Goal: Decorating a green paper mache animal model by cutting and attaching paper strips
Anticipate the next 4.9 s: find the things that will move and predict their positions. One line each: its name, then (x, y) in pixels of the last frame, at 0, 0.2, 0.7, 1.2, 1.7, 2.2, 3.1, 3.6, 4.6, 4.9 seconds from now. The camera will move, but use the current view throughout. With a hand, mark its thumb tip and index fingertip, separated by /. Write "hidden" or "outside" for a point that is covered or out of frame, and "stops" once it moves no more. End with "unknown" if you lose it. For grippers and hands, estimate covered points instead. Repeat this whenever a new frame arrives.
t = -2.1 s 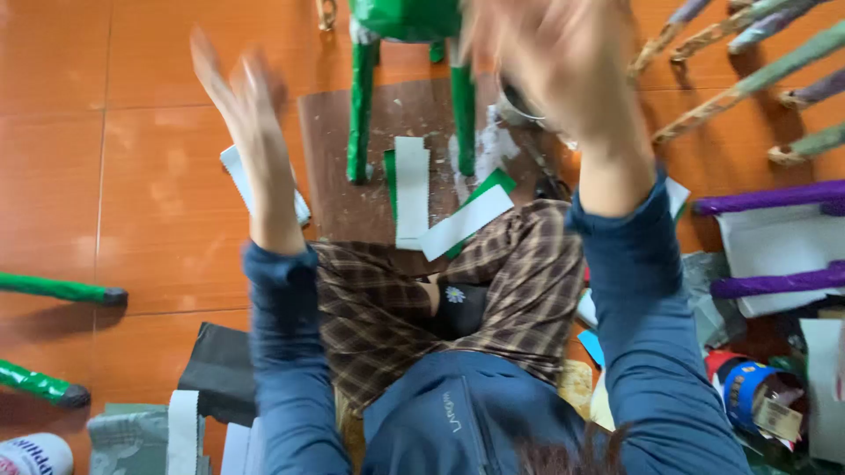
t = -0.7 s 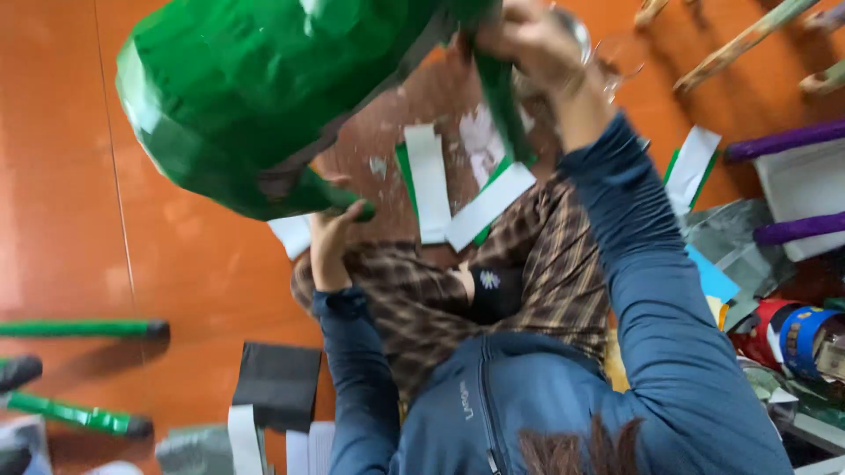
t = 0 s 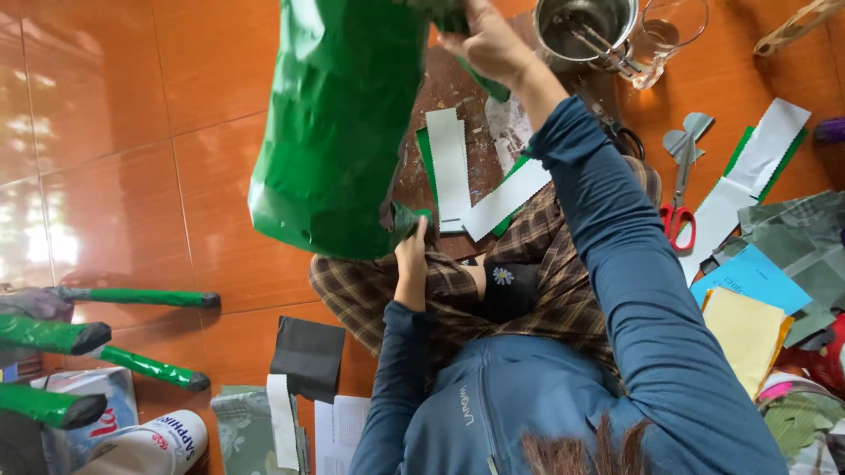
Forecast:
green paper mache animal model: (341, 112) (324, 120) (306, 145) stops
wooden glue stick: (597, 47) (597, 47) (560, 15) (564, 33) (540, 73) (551, 89) (554, 90) (444, 169) (458, 169) (437, 152)
green and white serrated paper strip: (448, 169) (448, 169) (430, 143) (434, 169) (442, 167) (430, 159) (435, 171) (441, 179) (457, 180) (456, 181)
white serrated paper strip: (507, 199) (507, 199) (507, 199) (507, 199) (498, 184) (488, 170) (477, 126) stops
left hand: (423, 219)/(419, 213) (451, 247)/(455, 237) (452, 195)/(424, 182) (456, 200)/(424, 182) (448, 198)/(428, 179) (460, 202)/(446, 184) (455, 204)/(424, 190) (450, 212)/(419, 192) (466, 217)/(461, 203) (467, 218)/(459, 204)
right hand: (440, 39)/(427, 1) (430, 40)/outside (570, 50)/(576, 38) (581, 83)/(573, 68) (565, 112)/(564, 98) (571, 100)/(564, 92) (571, 140)/(564, 134) (486, 185)/(470, 178) (494, 189)/(473, 167) (479, 176)/(457, 162)

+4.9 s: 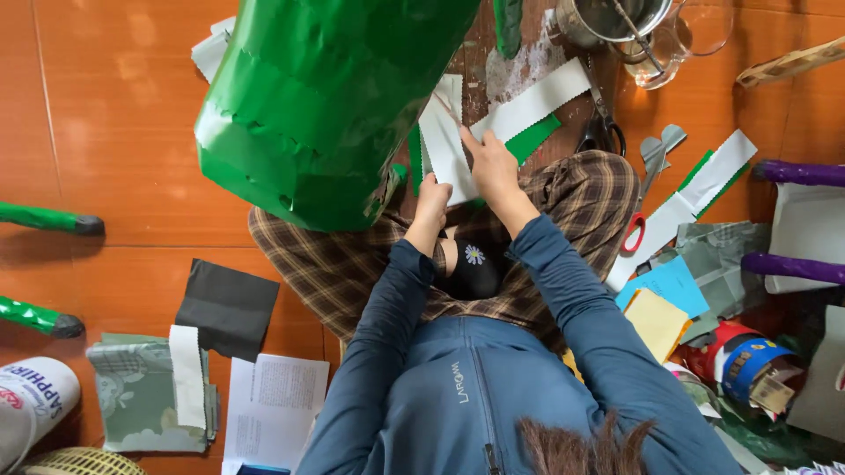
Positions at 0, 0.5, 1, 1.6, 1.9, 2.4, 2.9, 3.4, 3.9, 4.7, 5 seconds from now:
green paper mache animal model: (330, 82) (330, 82) (330, 82) (330, 82) (330, 82) (330, 82) (330, 82) (330, 82) outside outside outside
wooden glue stick: (454, 119) (488, 127) (472, 122) (488, 200) (516, 153) (572, 59) outside stops
green and white serrated paper strip: (445, 148) (445, 138) (440, 135) (429, 127) (431, 130) (455, 146) (467, 169) (395, 14) outside outside outside
left hand: (450, 191)/(441, 174) (445, 188)/(438, 170) (444, 176)/(439, 163) (426, 157)/(432, 150) (425, 156)/(430, 148) (430, 158)/(437, 148) (438, 172)/(442, 157) outside outside outside outside
right hand: (480, 151)/(459, 130) (508, 164)/(492, 136) (501, 165)/(488, 136) (515, 243)/(505, 223) (539, 220)/(528, 208) (486, 168)/(473, 153) (476, 175)/(477, 168) outside outside outside outside

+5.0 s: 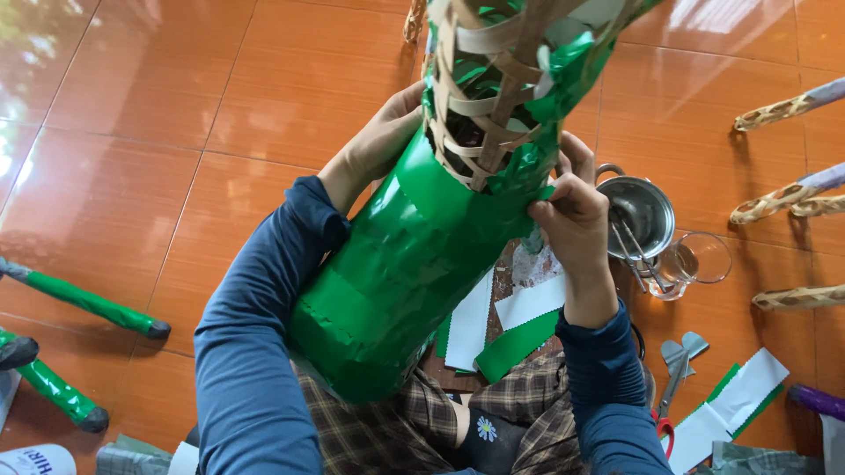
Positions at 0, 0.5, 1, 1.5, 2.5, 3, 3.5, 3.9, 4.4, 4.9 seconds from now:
green paper mache animal model: (420, 251) (427, 250) (412, 263) (415, 231) (436, 231) stops
green and white serrated paper strip: (452, 205) (437, 205) (401, 208) hidden hidden hidden hidden hidden hidden hidden
green and white serrated paper strip: (469, 321) (469, 321) (469, 321) (469, 321) (460, 260) (469, 270) (538, 281) (639, 343) (596, 356) (600, 353)
red-handled scissors: (663, 412) (663, 412) (663, 412) (663, 412) (652, 355) (658, 367) (602, 411) (603, 462) (562, 436) (558, 435)
left hand: (435, 105)/(457, 84) (431, 109)/(442, 116) (453, 149)/(465, 152) (448, 295)/(457, 289) (459, 318)/(440, 286) (450, 314)/(444, 301) (513, 288)/(509, 258) (543, 343)/(560, 317) (516, 357)/(529, 318) (511, 356)/(526, 321)
right hand: (528, 206)/(541, 211) (519, 213)/(533, 188) (498, 227)/(518, 186) (539, 209)/(555, 190) (627, 382)/(657, 366) (636, 392)/(664, 374) (582, 443)/(590, 415) outside/(580, 474) (533, 455)/(545, 443) (535, 450)/(541, 442)

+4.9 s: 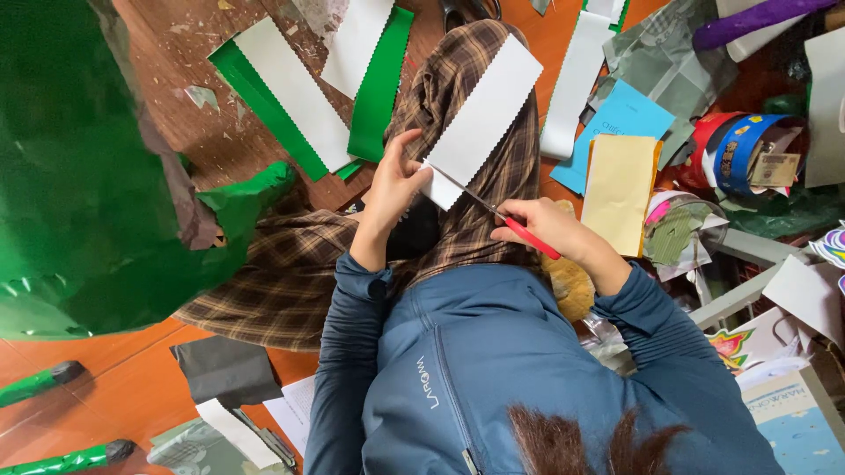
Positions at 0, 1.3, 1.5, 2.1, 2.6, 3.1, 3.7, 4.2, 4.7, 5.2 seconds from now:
wooden glue stick: hidden outside outside (338, 153) (364, 166) (346, 120) (354, 124) (364, 158) outside outside
green and white serrated paper strip: (483, 112) (452, 115) stops
red-handled scissors: (499, 214) (542, 171) stops
small green and white paper piece: hidden (400, 145) (389, 147) (374, 121) (360, 118) (374, 121) (379, 123) (363, 117) (372, 136) (371, 202)
left hand: (426, 173)/(418, 128) (400, 149)/(399, 126) (387, 140)/(387, 127) (371, 134)/(358, 106) (358, 129)/(338, 96) (368, 132)/(353, 101) (371, 136)/(360, 110) (350, 132)/(342, 102) (362, 148)/(351, 125) (368, 197)/(373, 178)
right hand: (497, 234)/(500, 223) outside outside (464, 161)/(441, 145) (482, 171)/(458, 158) (467, 144)/(443, 125) (470, 152)/(446, 134) (469, 177)/(445, 164) (505, 5)/outside (368, 197)/(359, 193)

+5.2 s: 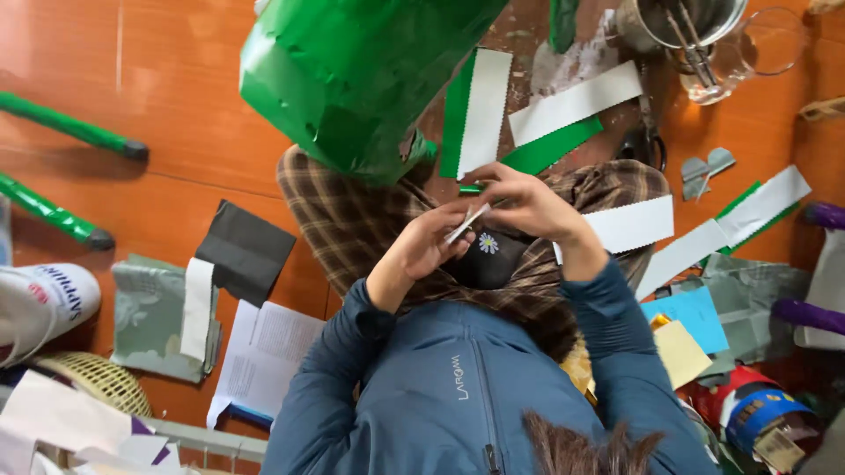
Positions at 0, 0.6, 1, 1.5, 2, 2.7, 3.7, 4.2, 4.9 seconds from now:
green paper mache animal model: (363, 53) (374, 40) (375, 39) (372, 37) (368, 34) (376, 34) (380, 28) outside outside
small green and white paper piece: (467, 222) (406, 146) (407, 144) (402, 141) (397, 144) hidden hidden hidden hidden
left hand: (461, 214)/(473, 202) (403, 147)/(303, 131) (403, 142)/(308, 130) (400, 142)/(307, 129) (399, 145)/(306, 125) (388, 157)/(324, 134) (390, 158)/(318, 138) (381, 198)/(309, 178) (473, 175)/(476, 163)
right hand: (478, 220)/(474, 213) (410, 158)/(424, 159) (410, 152)/(423, 146) (406, 155)/(407, 136) (406, 150)/(404, 131) (398, 142)/(416, 129) (433, 146)/(428, 126) (484, 137)/(480, 124) (727, 211)/(729, 207)

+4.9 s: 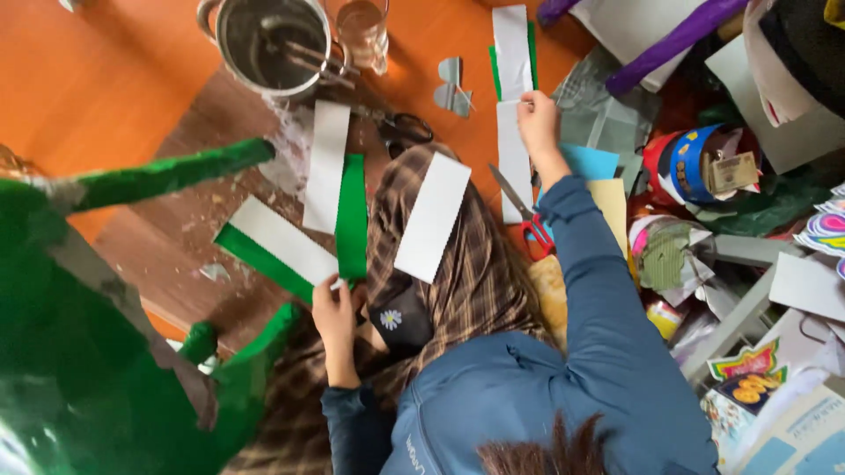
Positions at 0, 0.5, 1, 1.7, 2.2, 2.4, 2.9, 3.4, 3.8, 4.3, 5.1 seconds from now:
wooden glue stick: (317, 69) (317, 69) (317, 69) (317, 69) (317, 69) (317, 69) (297, 70) (305, 85) (304, 174) (302, 270) (318, 265)
notched green and white paper strip: (515, 59) (533, 42) (517, 55) (587, 31) (361, 158) (329, 224) (325, 230) (304, 229) (338, 251) (346, 248) (318, 243)
creased white paper strip: (512, 50) (505, 42) (488, 65) stops
left hand: (344, 284)/(338, 274) (349, 286)/(344, 278) (350, 287)/(346, 278) (352, 275)/(349, 264) (361, 257)/(355, 234) (347, 258)/(317, 231) (331, 250)/(305, 240) (319, 257)/(307, 247) (332, 250)/(313, 251) (327, 246)/(325, 249) (305, 253)/(312, 252)
right hand: (523, 104)/(522, 100) (526, 72)/(529, 74) (522, 81)/(537, 63) (561, 43)/(591, 32) (351, 204)/(352, 165) (303, 264)/(317, 241) (337, 101)/(336, 97) (367, 93)/(347, 84) (365, 230)/(337, 227) (362, 256)/(333, 253) (379, 255)/(361, 245)

